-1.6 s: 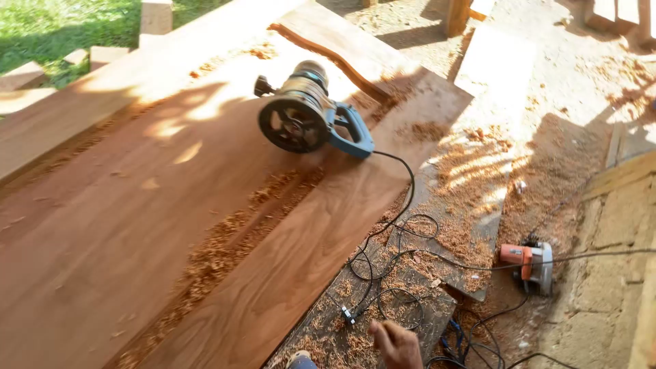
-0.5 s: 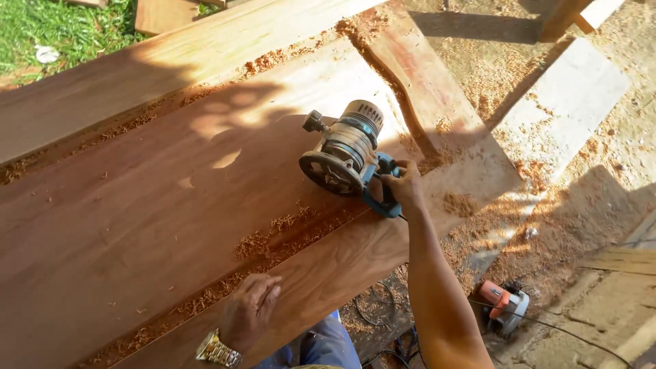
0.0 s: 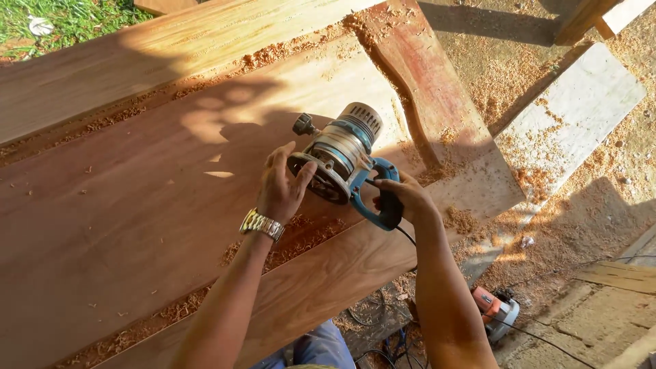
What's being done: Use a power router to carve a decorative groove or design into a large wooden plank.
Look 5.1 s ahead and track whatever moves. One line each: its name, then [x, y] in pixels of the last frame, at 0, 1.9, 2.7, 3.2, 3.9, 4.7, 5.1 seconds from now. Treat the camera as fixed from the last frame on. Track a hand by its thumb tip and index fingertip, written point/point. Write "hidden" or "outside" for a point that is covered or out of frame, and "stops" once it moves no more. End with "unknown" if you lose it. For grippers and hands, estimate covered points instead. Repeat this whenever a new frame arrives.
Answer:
blue and silver corded power router: [341, 154] hidden outside outside outside outside outside
left hand: [312, 166]/[294, 149] outside outside outside outside outside outside

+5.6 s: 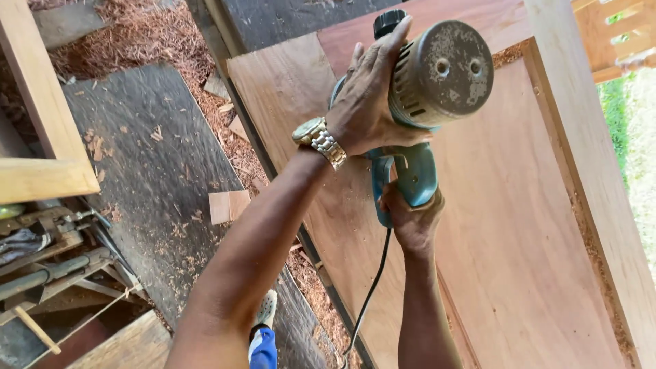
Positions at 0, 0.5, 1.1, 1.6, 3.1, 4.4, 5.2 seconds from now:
blue and silver corded power router: [418, 94] [409, 96] [396, 93] [392, 99] [422, 168] [458, 271] [490, 337]
left hand: [423, 142]/[400, 21] [359, 128]/[343, 89] [343, 111]/[336, 104] [340, 118]/[335, 110] [369, 179]/[361, 173] [410, 273]/[401, 263] [446, 336]/[438, 327]
right hand: [391, 184]/[393, 184] [384, 184]/[394, 169] [376, 182]/[383, 174] [377, 190]/[391, 162] [407, 257]/[422, 225] [443, 350]/[462, 317] outside

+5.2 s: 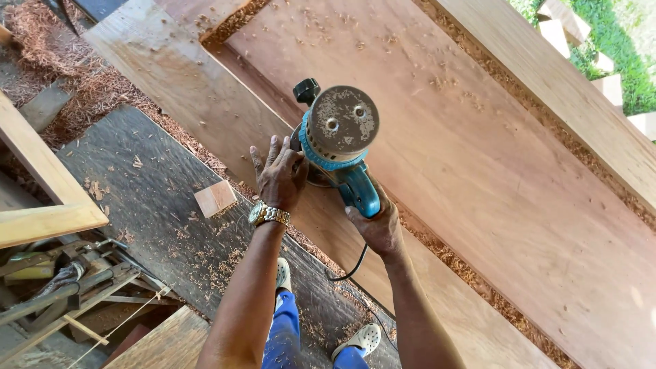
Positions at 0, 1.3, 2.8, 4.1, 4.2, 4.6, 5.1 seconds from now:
blue and silver corded power router: [334, 139] [418, 218] [502, 287] [553, 331] [556, 335] [568, 340] outside
left hand: [306, 157]/[300, 154] [387, 228]/[381, 219] [471, 290]/[465, 286] [517, 330]/[514, 310] [521, 334]/[518, 317] [533, 345]/[525, 336] outside/[567, 366]
right hand: [347, 210]/[363, 172] [434, 289]/[456, 248] [511, 358]/[532, 324] outside outside outside outside

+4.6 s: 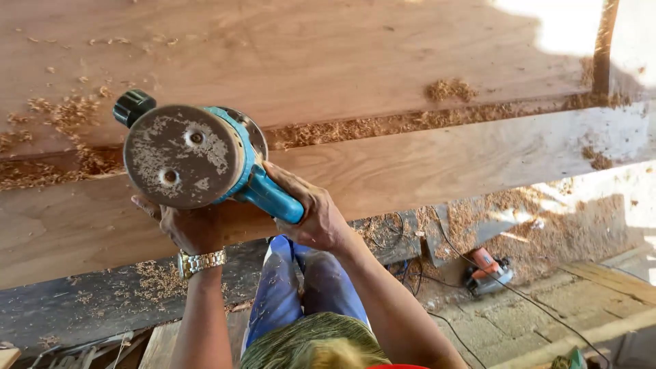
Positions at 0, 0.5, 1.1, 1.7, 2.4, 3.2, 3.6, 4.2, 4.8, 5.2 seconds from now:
blue and silver corded power router: [203, 158] [269, 154] [392, 137] [415, 133] [430, 131] [495, 123] [512, 125] [562, 115] [611, 107] [628, 105]
left hand: [212, 184]/[202, 182] [263, 178]/[256, 172] [370, 162]/[358, 149] [393, 154]/[384, 148] [409, 152]/[393, 138] [465, 156]/[450, 148] [487, 158]/[478, 158] [529, 150]/[520, 150] [579, 136]/[568, 134] [596, 133]/[586, 132]
right hand: [282, 219]/[269, 164] [342, 213]/[333, 159] [447, 196]/[450, 147] [477, 189]/[480, 138] [487, 183]/[486, 134] [547, 169]/[540, 128] [559, 169]/[553, 130] [604, 162]/[597, 127] [648, 148]/[647, 112] outside

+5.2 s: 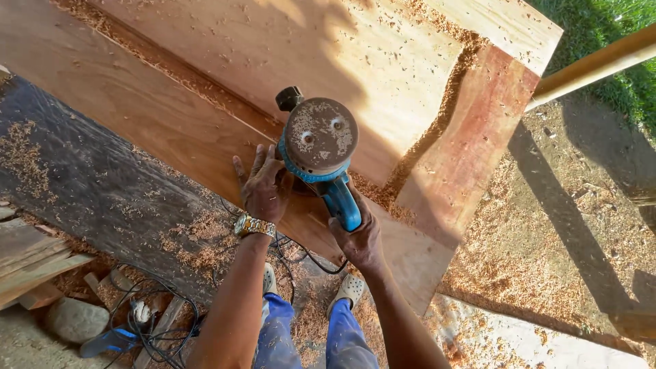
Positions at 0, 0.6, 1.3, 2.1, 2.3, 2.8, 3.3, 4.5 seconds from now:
blue and silver corded power router: [317, 153] [347, 170] [375, 188] [401, 206] [405, 208] [412, 209] [419, 196] [445, 150]
left hand: [290, 170]/[283, 163] [314, 192]/[313, 180] [334, 205]/[343, 190] [369, 212]/[363, 206] [376, 215]/[370, 210] [378, 224]/[375, 209] [371, 208]/[378, 193] [398, 159]/[395, 154]
right hand: [334, 222]/[349, 181] [358, 239]/[376, 203] [386, 256]/[405, 225] [406, 272]/[426, 241] [408, 274]/[430, 245] [411, 276]/[434, 248] [417, 259]/[440, 232] [438, 213]/[450, 188]

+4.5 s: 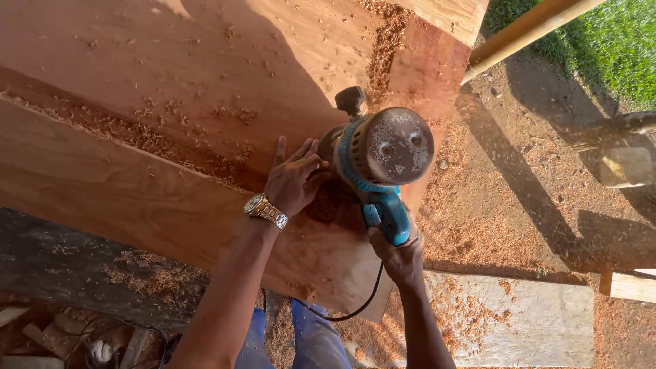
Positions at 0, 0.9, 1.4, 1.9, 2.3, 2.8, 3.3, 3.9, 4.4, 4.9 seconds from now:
blue and silver corded power router: [373, 158] [405, 105] [411, 87] [415, 69] [417, 46] [422, 24] outside outside outside outside
left hand: [325, 173]/[321, 168] [341, 126]/[346, 119] [350, 112]/[354, 101] [353, 102]/[358, 86] [352, 84]/[361, 62] [357, 69]/[365, 45] [363, 43]/[373, 18] [370, 43]/[378, 18] [373, 37]/[381, 13] [378, 35]/[383, 10]
right hand: [373, 232]/[384, 201] [401, 177]/[409, 166] [410, 159]/[417, 145] [414, 136]/[420, 127] [415, 117]/[420, 109] [420, 92]/[425, 87] [426, 72]/[432, 65] [433, 56]/[437, 49] [436, 42]/[444, 30] [442, 39]/[448, 31]

